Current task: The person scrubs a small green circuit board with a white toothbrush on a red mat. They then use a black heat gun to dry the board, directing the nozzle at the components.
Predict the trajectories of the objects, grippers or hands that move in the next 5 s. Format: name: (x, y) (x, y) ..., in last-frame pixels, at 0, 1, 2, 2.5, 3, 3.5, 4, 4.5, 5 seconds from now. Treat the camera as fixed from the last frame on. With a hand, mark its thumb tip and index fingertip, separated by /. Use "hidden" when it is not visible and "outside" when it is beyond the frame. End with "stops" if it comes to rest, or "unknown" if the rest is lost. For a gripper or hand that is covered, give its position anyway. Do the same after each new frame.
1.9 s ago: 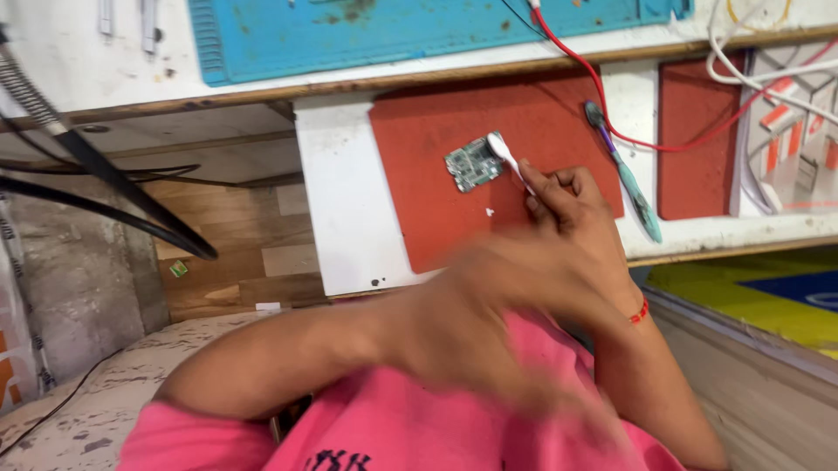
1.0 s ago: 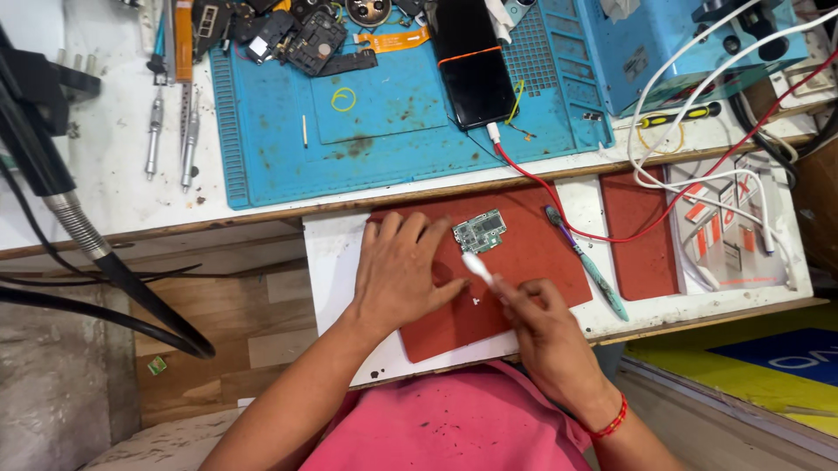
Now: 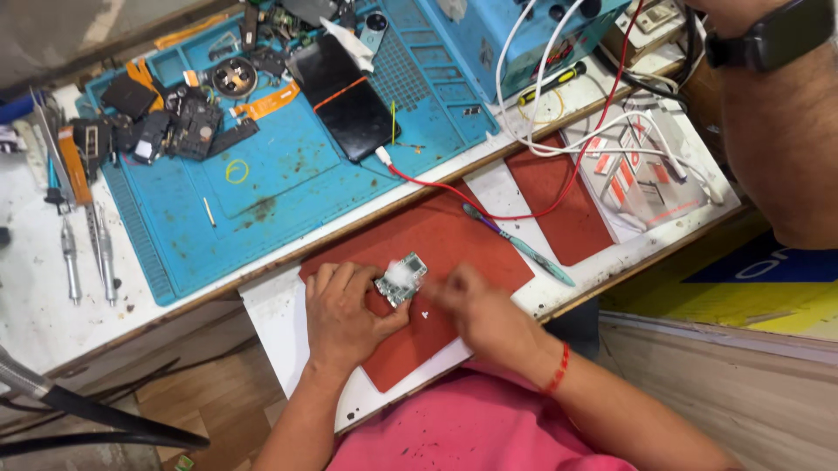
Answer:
white toothbrush: (416, 284) (425, 302) (418, 284) (416, 279) (415, 265) (381, 292) (431, 271) (400, 296) (399, 310)
small green circuit board: (401, 280) (395, 285) (397, 293) (393, 297) (390, 286) (391, 287) (398, 284) stops
left hand: (403, 303)/(380, 277) (397, 315)/(371, 287) (398, 321)/(372, 298) (396, 319)/(368, 299) (393, 316)/(366, 292) (391, 320)/(359, 282) (400, 317)/(372, 289) (396, 313)/(369, 291) (397, 311)/(369, 291)
right hand: (458, 306)/(417, 282) (470, 328)/(432, 302) (460, 303)/(423, 285) (446, 298)/(421, 277) (454, 292)/(419, 265) (430, 315)/(391, 290) (469, 299)/(430, 265) (450, 320)/(404, 298) (451, 330)/(404, 309)

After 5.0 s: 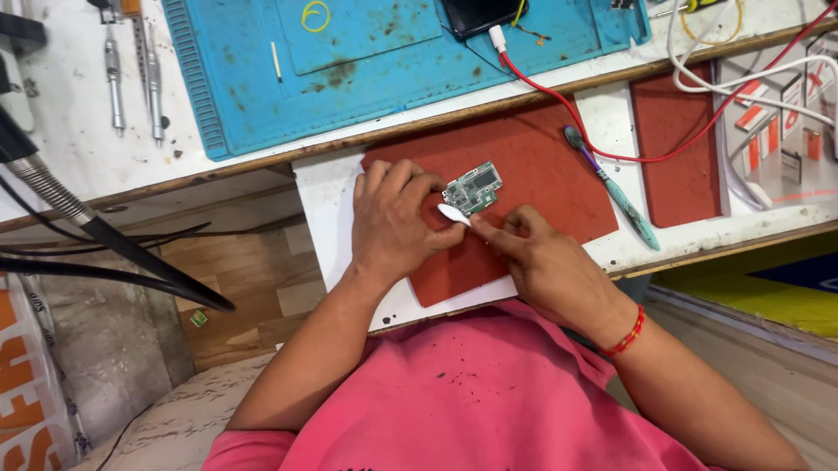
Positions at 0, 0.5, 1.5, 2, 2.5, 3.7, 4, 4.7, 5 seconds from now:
white toothbrush: (465, 220) (467, 214) (493, 188) (507, 180) (485, 177) (501, 179) (480, 204) (494, 175) (469, 213)
right hand: (515, 255)/(471, 221) (516, 250)/(474, 219) (536, 226)/(498, 189) (536, 215)/(515, 179) (525, 217)/(493, 174) (533, 211)/(510, 174) (526, 250)/(488, 208) (526, 220)/(503, 177) (515, 248)/(479, 212)

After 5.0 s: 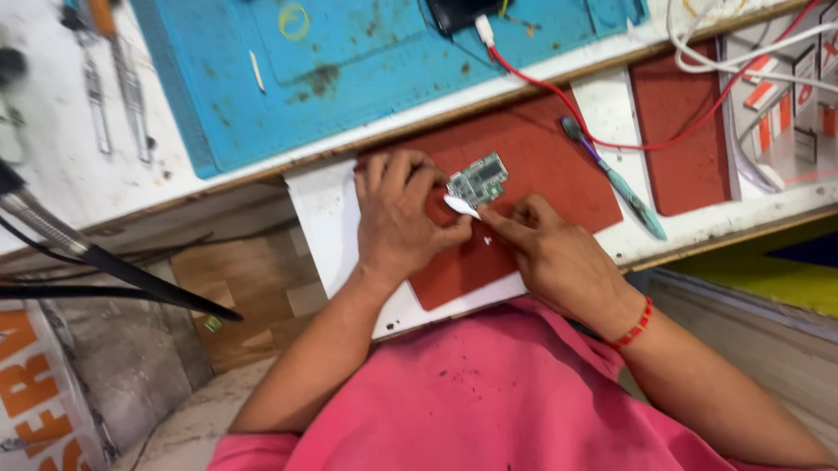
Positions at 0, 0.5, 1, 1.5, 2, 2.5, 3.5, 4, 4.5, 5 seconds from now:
white toothbrush: (473, 212) (474, 201) (492, 188) (465, 233) (444, 205) (452, 205) (434, 174) (449, 189) (452, 186) (458, 194)
small green circuit board: (477, 181) (475, 176) (476, 173) (470, 181) (486, 155) (470, 177) (471, 171) (473, 173) (467, 171) (465, 169)
left hand: (461, 212)/(439, 180) (459, 215)/(439, 177) (466, 208)/(442, 168) (463, 215)/(492, 238) (432, 237)/(443, 212) (431, 228)/(444, 200) (416, 202)/(425, 181) (426, 214)/(440, 192) (426, 212)/(440, 186) (430, 222)/(445, 197)
right hand: (521, 245)/(482, 210) (522, 225)/(484, 200) (514, 214)/(497, 186) (500, 230)/(511, 156) (522, 188)/(490, 162) (495, 201)/(484, 157) (504, 176)/(486, 144) (501, 174)/(487, 145) (504, 168)/(487, 141) (504, 167)/(487, 140)

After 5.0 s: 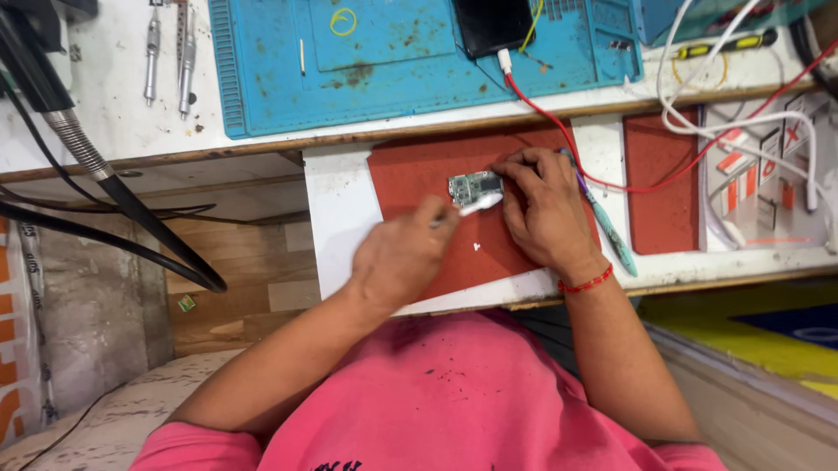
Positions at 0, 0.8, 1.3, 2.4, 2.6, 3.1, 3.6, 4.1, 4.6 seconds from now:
white toothbrush: (465, 211) (450, 205) (456, 206) (441, 205) (444, 215) (441, 216) (457, 217) (474, 231) (457, 234)
small green circuit board: (475, 190) (477, 195) (475, 194) (473, 198) (474, 203) (463, 203) (487, 198) (472, 188) (472, 188)
left hand: (435, 232)/(452, 212) (418, 223)/(434, 203) (417, 229)/(438, 204) (410, 221)/(428, 204) (413, 221)/(424, 209) (411, 230)/(427, 205) (429, 229)/(439, 213) (236, 115)/(115, 82) outside
right hand: (510, 194)/(499, 168) (507, 197)/(498, 172) (507, 196)/(497, 171) (498, 214)/(491, 176) (495, 219)/(487, 181) (490, 222)/(483, 184) (497, 214)/(492, 175) (460, 246)/(451, 235) (474, 245)/(465, 228)

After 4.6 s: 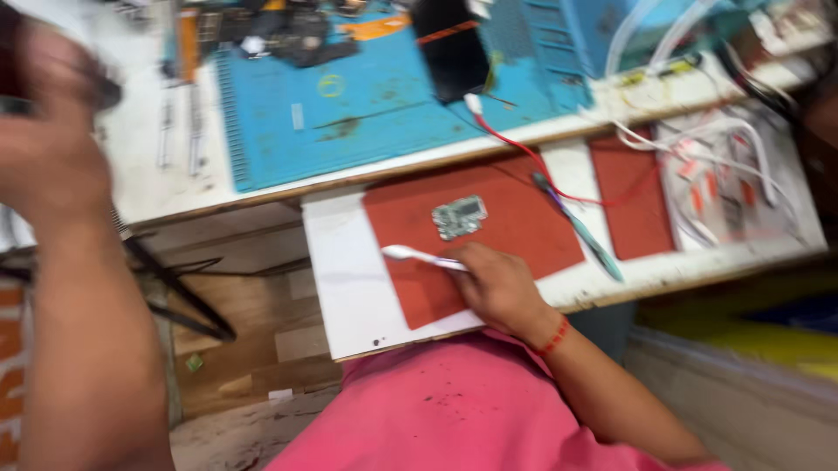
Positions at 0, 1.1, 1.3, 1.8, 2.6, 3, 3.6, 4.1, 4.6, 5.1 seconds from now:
white toothbrush: (443, 262) (447, 273) (439, 269) (470, 232) (495, 220) (482, 256) (478, 235) (490, 244) (483, 231) (458, 239)
small green circuit board: (460, 217) (460, 217) (460, 217) (458, 229) (467, 232) stops
brown bottle: (18, 59) (597, 66) (592, 78) hidden hidden hidden hidden hidden hidden hidden
left hand: (84, 43)/(2, 19) (587, 118)/(588, 30) (564, 118)/(563, 33) (459, 251)/(440, 209) (455, 257)/(429, 232) (456, 262)/(432, 232) (456, 262)/(430, 235) (456, 261)/(432, 236) (455, 258)/(431, 224) (457, 261)/(434, 214)
right hand: (459, 271)/(449, 256) (451, 284)/(448, 266) (447, 281)/(443, 258) (498, 265)/(480, 236) (522, 275)/(489, 236) (514, 281)/(490, 247) (514, 282)/(492, 248) (511, 271)/(493, 241) (514, 278)/(482, 248) (502, 281)/(475, 248)

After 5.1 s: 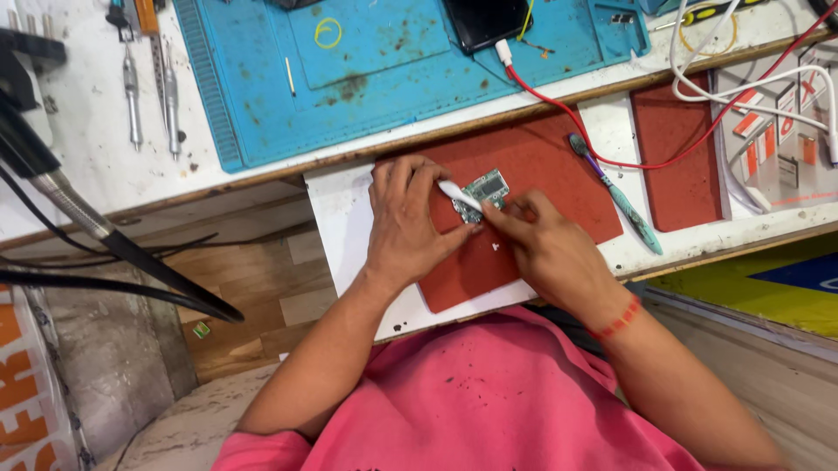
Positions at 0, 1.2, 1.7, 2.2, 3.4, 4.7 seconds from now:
white toothbrush: (474, 204) (497, 230) (478, 211) (498, 195) (506, 179) (484, 218)
left hand: (474, 228)/(446, 178) (477, 231)/(470, 179) (478, 220)/(439, 193) (476, 226)/(440, 202) (479, 218)/(438, 191) (466, 226)/(441, 189)
right hand: (525, 247)/(494, 213) (544, 261)/(515, 223) (531, 244)/(497, 207) (533, 226)/(509, 194) (542, 223)/(514, 185) (542, 239)/(502, 204)

